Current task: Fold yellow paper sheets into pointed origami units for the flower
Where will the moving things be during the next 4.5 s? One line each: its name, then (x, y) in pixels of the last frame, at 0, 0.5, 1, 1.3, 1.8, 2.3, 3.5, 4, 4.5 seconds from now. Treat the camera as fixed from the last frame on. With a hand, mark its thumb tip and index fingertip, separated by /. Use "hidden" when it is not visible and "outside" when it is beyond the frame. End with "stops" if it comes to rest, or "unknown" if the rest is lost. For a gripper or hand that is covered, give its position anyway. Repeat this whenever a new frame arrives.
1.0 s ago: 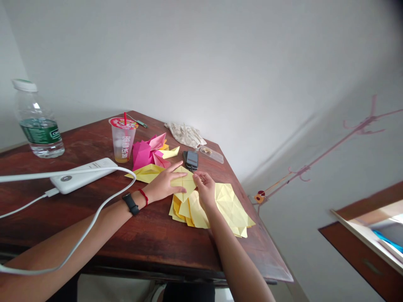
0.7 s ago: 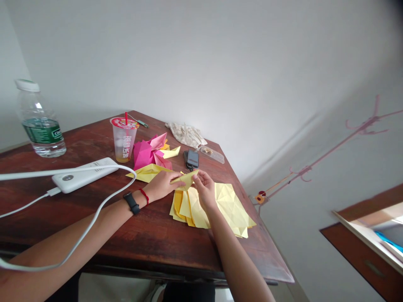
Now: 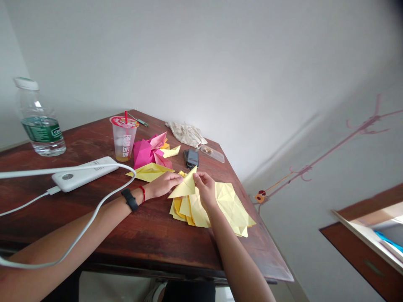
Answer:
pale yellow folded origami piece: (185, 185) (190, 189) (190, 190) (189, 189) (184, 180) (185, 177) (183, 171) (180, 166) (177, 165)
left hand: (186, 180)/(184, 190) (190, 189)/(195, 185) (190, 190)/(195, 186) (189, 187)/(196, 185) (178, 183)/(192, 177) (181, 179)/(189, 172) (178, 160)/(178, 161) (184, 169)/(179, 161) (176, 159)/(170, 174)
right hand: (195, 175)/(194, 177) (196, 174)/(194, 177) (196, 175)/(194, 179) (198, 175)/(195, 179) (185, 184)/(189, 167) (193, 178)/(189, 170) (200, 171)/(199, 175) (202, 170)/(202, 175) (198, 173)/(200, 177)

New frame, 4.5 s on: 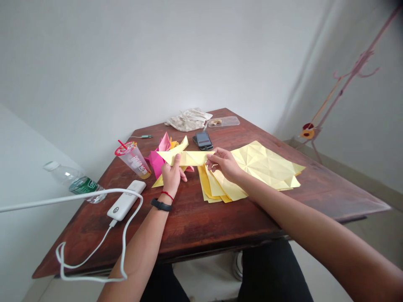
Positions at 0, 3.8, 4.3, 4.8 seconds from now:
pale yellow folded origami piece: (186, 158) (170, 150) stops
left hand: (179, 154)/(184, 170) outside/(210, 296) (204, 228)/(210, 232) (210, 199)/(214, 204)
right hand: (206, 156)/(212, 158) (243, 274)/(235, 271) (256, 204)/(248, 195) (257, 195)/(248, 191)

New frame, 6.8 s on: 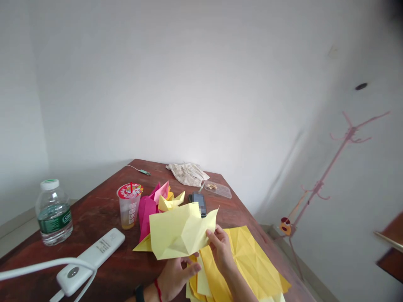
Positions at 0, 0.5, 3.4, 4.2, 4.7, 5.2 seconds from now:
pale yellow creased paper sheet: (182, 231) (182, 229) (180, 234) (177, 233) (185, 227) (187, 224)
left hand: (200, 264)/(200, 253) (185, 241)/(181, 232) (190, 246)/(194, 269) (188, 243)/(192, 268) (190, 240)/(189, 265) (187, 235)/(190, 259)
right hand: (207, 230)/(207, 230) (206, 227)/(205, 220) unknown

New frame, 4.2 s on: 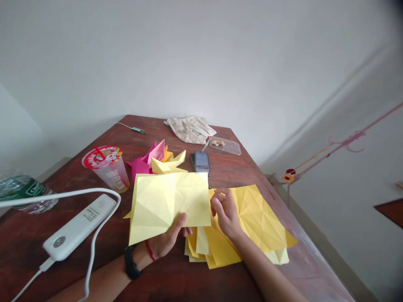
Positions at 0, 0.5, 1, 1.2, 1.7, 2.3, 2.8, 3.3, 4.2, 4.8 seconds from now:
pale yellow creased paper sheet: (172, 202) (181, 197) (184, 194) (184, 196) (179, 193) (192, 210) (188, 215) (191, 213) (200, 205) (189, 192)
left hand: (185, 214)/(191, 234) (187, 211)/(187, 234) (184, 206)/(188, 226) (184, 206)/(187, 227) (166, 196)/(165, 184) (181, 204)/(181, 191) (177, 197)/(180, 193) (179, 201)/(182, 192) (183, 214)/(188, 205) (176, 199)/(173, 192)
right hand: (215, 197)/(213, 195) (206, 208)/(195, 225) (207, 207)/(196, 218) (205, 207)/(194, 216) (200, 217)/(193, 215) (213, 195)/(204, 202) (205, 205)/(207, 209) (206, 198)/(203, 205) (219, 190)/(211, 181) (210, 202)/(212, 196)

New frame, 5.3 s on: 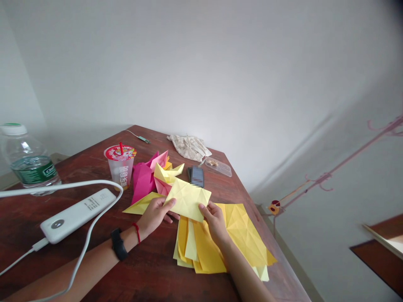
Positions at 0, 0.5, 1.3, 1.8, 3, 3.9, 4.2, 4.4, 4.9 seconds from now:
pale yellow creased paper sheet: (188, 200) (190, 197) (186, 201) (191, 209) (188, 199) (184, 199) stops
left hand: (179, 199)/(180, 205) (182, 205)/(182, 211) (185, 216)/(184, 224) (189, 224)/(183, 233) (185, 215)/(182, 225) (183, 217)/(180, 228) (181, 213)/(179, 227) (179, 212)/(179, 221) (164, 199)/(182, 213)
right hand: (200, 205)/(197, 205) (198, 206)/(194, 208) (194, 212)/(191, 227) (189, 223)/(185, 227) (203, 205)/(203, 221) (196, 200)/(195, 202) (195, 202)/(195, 205) (195, 202)/(195, 206) (199, 201)/(197, 204)

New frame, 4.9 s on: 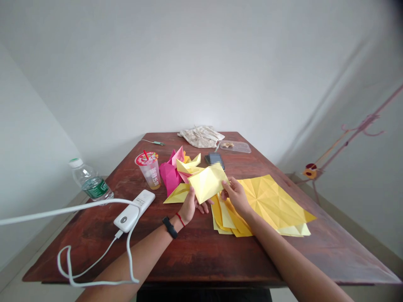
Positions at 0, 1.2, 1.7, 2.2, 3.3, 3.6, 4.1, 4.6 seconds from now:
pale yellow creased paper sheet: (208, 182) (216, 189) (205, 178) (199, 175) (204, 179) (206, 182) (203, 177) (210, 182)
left hand: (192, 186)/(211, 195) (215, 199)/(213, 200) (205, 189)/(204, 193) (196, 183)/(196, 187) (207, 193)/(207, 195) (214, 203)/(211, 203) (207, 193)/(206, 194) (213, 200)/(212, 204)
right hand: (223, 181)/(222, 184) (224, 184)/(218, 184) (217, 192)/(231, 168) (214, 196)/(229, 169) (215, 189)/(222, 187) (216, 187)/(223, 187) (221, 184)/(230, 169) (215, 189)/(215, 198)

